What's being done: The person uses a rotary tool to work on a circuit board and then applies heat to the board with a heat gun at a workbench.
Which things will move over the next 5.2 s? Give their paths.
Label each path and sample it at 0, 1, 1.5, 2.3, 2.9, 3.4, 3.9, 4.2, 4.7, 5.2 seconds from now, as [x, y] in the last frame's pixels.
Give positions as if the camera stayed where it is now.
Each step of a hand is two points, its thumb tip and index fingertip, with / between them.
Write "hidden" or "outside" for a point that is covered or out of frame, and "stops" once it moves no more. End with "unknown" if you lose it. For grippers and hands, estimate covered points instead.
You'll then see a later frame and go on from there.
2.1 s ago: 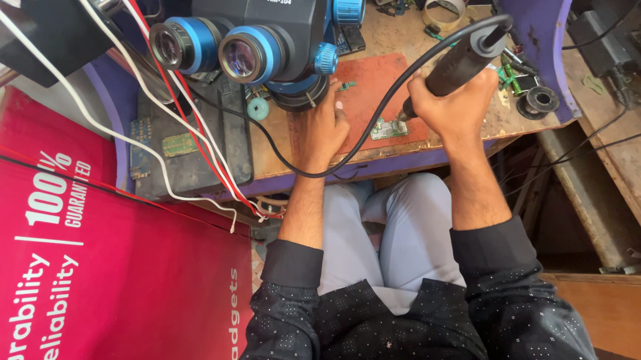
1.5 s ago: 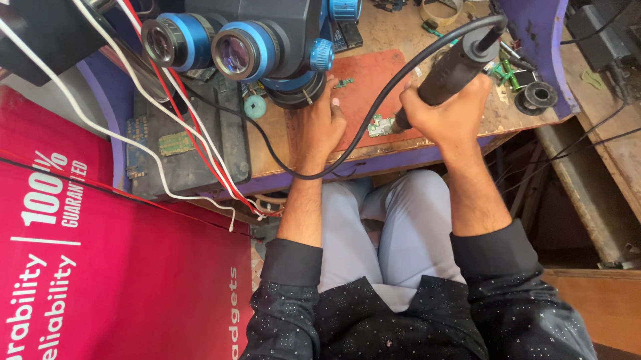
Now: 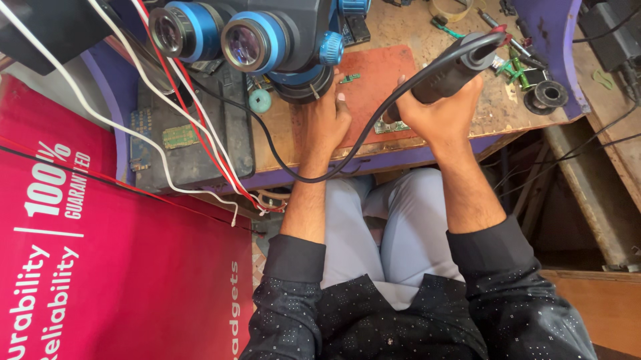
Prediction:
black corded heat gun: [442, 76] [467, 72] [471, 70] [466, 73] [443, 76] [448, 80] [460, 80] [468, 78] [467, 77] [449, 82]
right hand: [405, 80]/[420, 84] [433, 80]/[446, 86] [436, 75]/[447, 83] [422, 76]/[443, 82] [402, 81]/[419, 84] [404, 88]/[418, 93] [418, 87]/[440, 88] [435, 84]/[442, 84] [428, 85]/[444, 87] [407, 85]/[423, 89]

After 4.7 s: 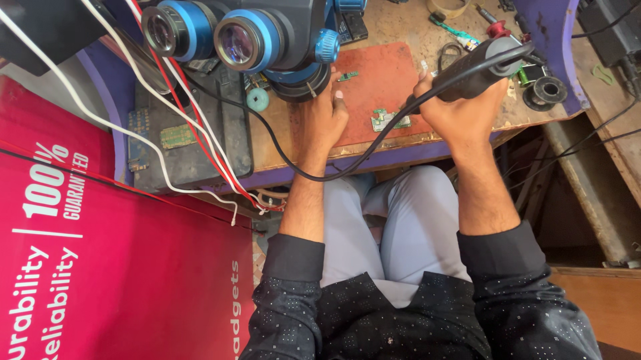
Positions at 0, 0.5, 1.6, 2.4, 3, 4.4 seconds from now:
black corded heat gun: [468, 72] [450, 78] [437, 84] [457, 76] [431, 75] [473, 73]
right hand: [428, 80]/[445, 83] [407, 81]/[424, 85] [397, 87]/[414, 96] [418, 75]/[439, 86] [391, 79]/[410, 83] [433, 76]/[448, 84]

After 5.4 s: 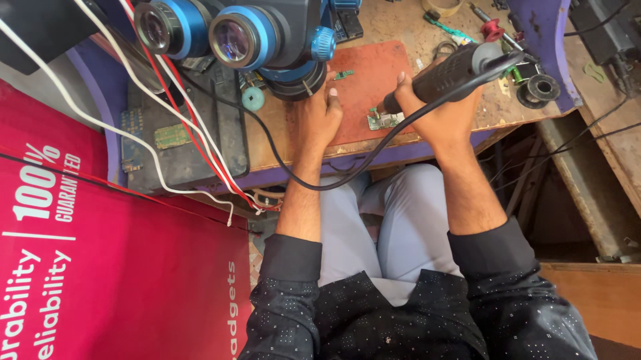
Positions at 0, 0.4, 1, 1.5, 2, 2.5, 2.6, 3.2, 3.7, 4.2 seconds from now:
black corded heat gun: [442, 79] [432, 81] [441, 87] [467, 81] [466, 83] [443, 87] [439, 90] [428, 87] [442, 80] [451, 81]
right hand: [402, 78]/[420, 83] [393, 80]/[411, 88] [397, 91]/[408, 98] [429, 87]/[436, 87] [431, 92]/[443, 95] [400, 94]/[418, 97] [396, 95]/[411, 100] [388, 85]/[407, 91] [401, 77]/[420, 83] [410, 82]/[427, 85]

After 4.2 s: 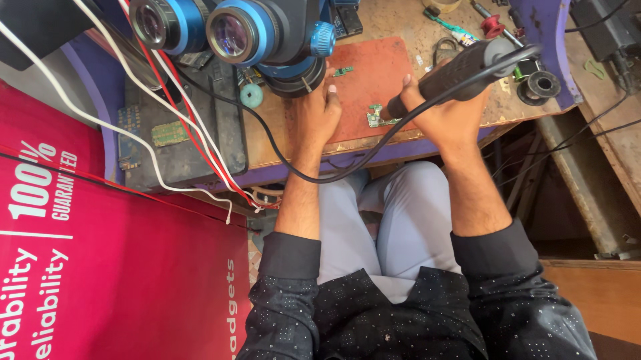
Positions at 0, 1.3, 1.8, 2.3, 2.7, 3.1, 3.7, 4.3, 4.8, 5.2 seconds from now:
black corded heat gun: [451, 78] [448, 79] [439, 76] [443, 81] [445, 84] [472, 82] [463, 77] [469, 80] [469, 85] [471, 85]
left hand: [331, 90]/[329, 66] [331, 90]/[327, 64] [331, 90]/[328, 65] [331, 90]/[327, 64] [330, 91]/[326, 64] [331, 92]/[329, 70] [338, 94]/[336, 76] [337, 94]/[337, 80] [337, 95]/[334, 75] [338, 94]/[338, 81]
right hand: [409, 79]/[426, 82] [406, 81]/[425, 82] [398, 77]/[414, 81] [403, 81]/[420, 86] [402, 90]/[416, 93] [435, 86]/[450, 94] [426, 77]/[440, 84] [430, 82]/[446, 83] [427, 92]/[448, 93] [431, 92]/[450, 94]

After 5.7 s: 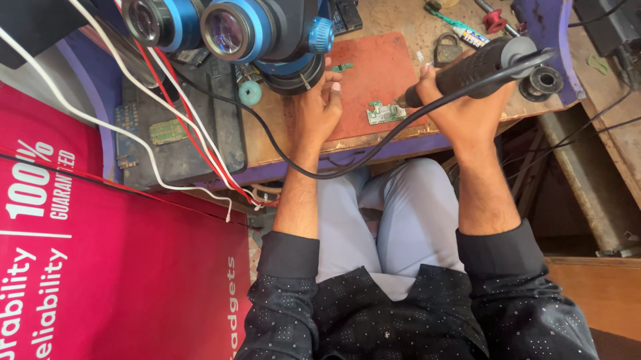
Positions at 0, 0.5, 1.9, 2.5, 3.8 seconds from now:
black corded heat gun: [470, 73] [443, 73] [444, 83] [484, 82] [460, 79]
right hand: [428, 72]/[442, 82] [399, 71]/[415, 77] [399, 89]/[415, 94] [441, 85]/[454, 91] [415, 84]/[434, 90]

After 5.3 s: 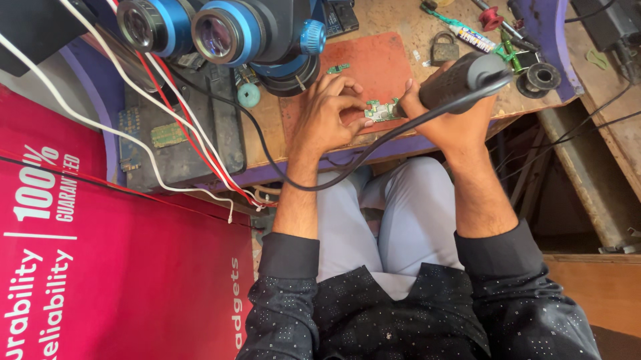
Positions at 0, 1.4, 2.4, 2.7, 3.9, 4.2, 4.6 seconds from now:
black corded heat gun: [453, 86] [448, 83] [469, 84] [479, 82] [493, 80] [498, 78] [505, 79]
left hand: [368, 128]/[363, 113] [367, 129]/[361, 116] [372, 132]/[377, 111] [375, 135]/[384, 101] [368, 122]/[358, 66] [366, 123]/[363, 72] [357, 113]/[357, 78]
right hand: [408, 85]/[433, 94] [403, 75]/[421, 84] [425, 84]/[440, 91] [435, 79]/[450, 87] [449, 72]/[466, 84] [454, 73]/[472, 83] [460, 70]/[477, 80]

